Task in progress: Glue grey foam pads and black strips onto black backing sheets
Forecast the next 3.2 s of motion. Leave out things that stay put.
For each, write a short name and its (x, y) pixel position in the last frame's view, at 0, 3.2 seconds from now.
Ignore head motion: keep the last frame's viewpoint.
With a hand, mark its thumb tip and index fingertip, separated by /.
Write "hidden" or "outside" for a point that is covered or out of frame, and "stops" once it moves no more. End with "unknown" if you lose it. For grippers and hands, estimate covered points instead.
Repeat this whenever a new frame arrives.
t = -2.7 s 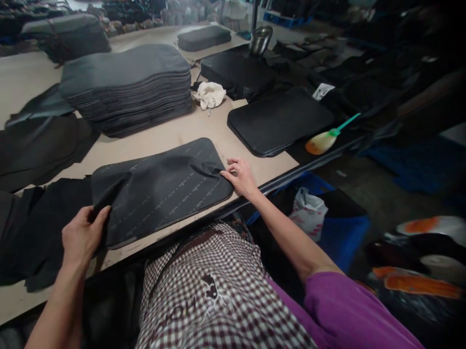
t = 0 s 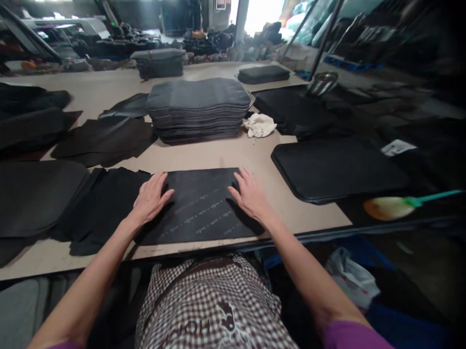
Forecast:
left hand: (171, 192)/(168, 175) (119, 184)/(116, 183)
right hand: (232, 189)/(234, 176) (246, 188)/(246, 178)

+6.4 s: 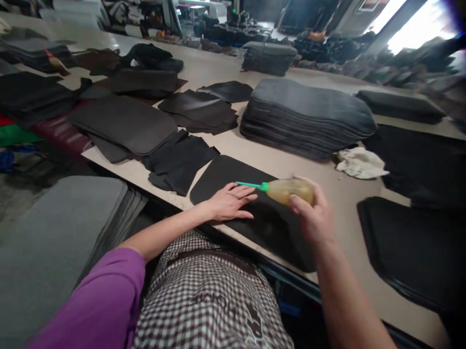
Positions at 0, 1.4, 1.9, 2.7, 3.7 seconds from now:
glue bottle with green nozzle: hidden (235, 150) (265, 158) (431, 242) (260, 218)
left hand: (251, 218)/(256, 198) (248, 216)/(251, 195) (248, 215)/(252, 197) (246, 211)/(252, 199) (208, 189)/(209, 182)

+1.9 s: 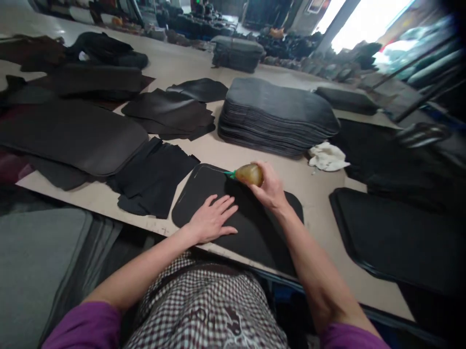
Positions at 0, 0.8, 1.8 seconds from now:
glue bottle with green nozzle: (248, 174) (381, 238) (244, 238)
left hand: (237, 231)/(238, 208) (235, 226)/(239, 210) (191, 206)/(191, 197)
right hand: (244, 180)/(249, 165) (368, 238)/(391, 226) (236, 246)/(240, 224)

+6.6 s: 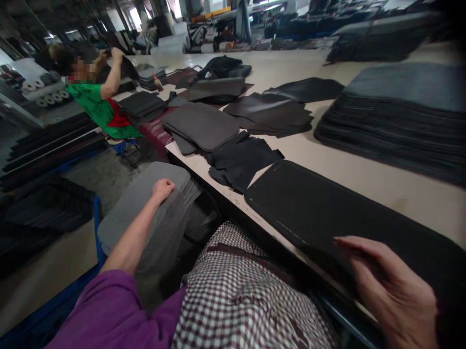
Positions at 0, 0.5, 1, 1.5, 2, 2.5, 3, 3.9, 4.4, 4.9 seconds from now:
grey foam pad: (138, 204) (138, 204) (177, 193) (234, 177) (239, 193) (272, 186) (349, 216) (377, 218) (358, 211) (382, 216)
left hand: (172, 185)/(173, 187) (185, 184)/(184, 185) unknown
right hand: (348, 254)/(342, 244) (321, 246)/(311, 239) (301, 231)/(294, 223) (275, 194)/(270, 196) (284, 212)/(284, 201) (342, 221)/(338, 213) outside/(453, 278) outside outside outside

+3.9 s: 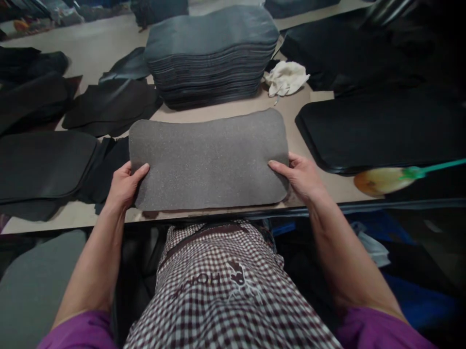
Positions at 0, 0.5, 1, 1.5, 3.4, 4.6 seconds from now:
grey foam pad: (210, 162) (197, 167) (203, 164) (214, 179) (210, 172) (207, 173)
left hand: (148, 167)/(145, 163) (149, 168)/(141, 162) (146, 165)/(135, 159) (142, 165)/(128, 148) (158, 172)/(143, 153) (156, 177)/(142, 162)
right hand: (268, 164)/(267, 157) (276, 157)/(273, 157) (288, 157)/(281, 166) (296, 160)/(293, 142) (273, 174)/(274, 154) (274, 164)/(269, 162)

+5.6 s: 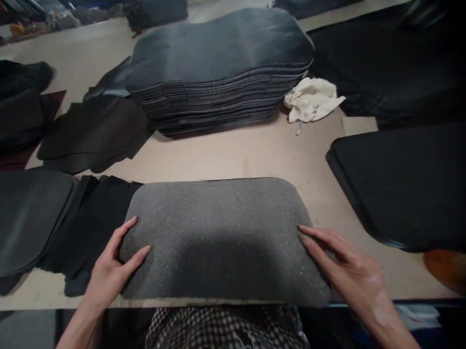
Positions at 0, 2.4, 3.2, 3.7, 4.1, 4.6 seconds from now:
grey foam pad: (220, 240) (220, 267) (220, 258) (240, 269) (223, 250) (210, 242)
left hand: (147, 245)/(134, 219) (155, 258)/(140, 224) (159, 258)/(142, 227) unknown
right hand: (306, 242)/(300, 231) (333, 267)/(327, 236) (321, 260)/(317, 236) (322, 264)/(331, 237) (263, 264)/(265, 231) (262, 263)/(264, 228)

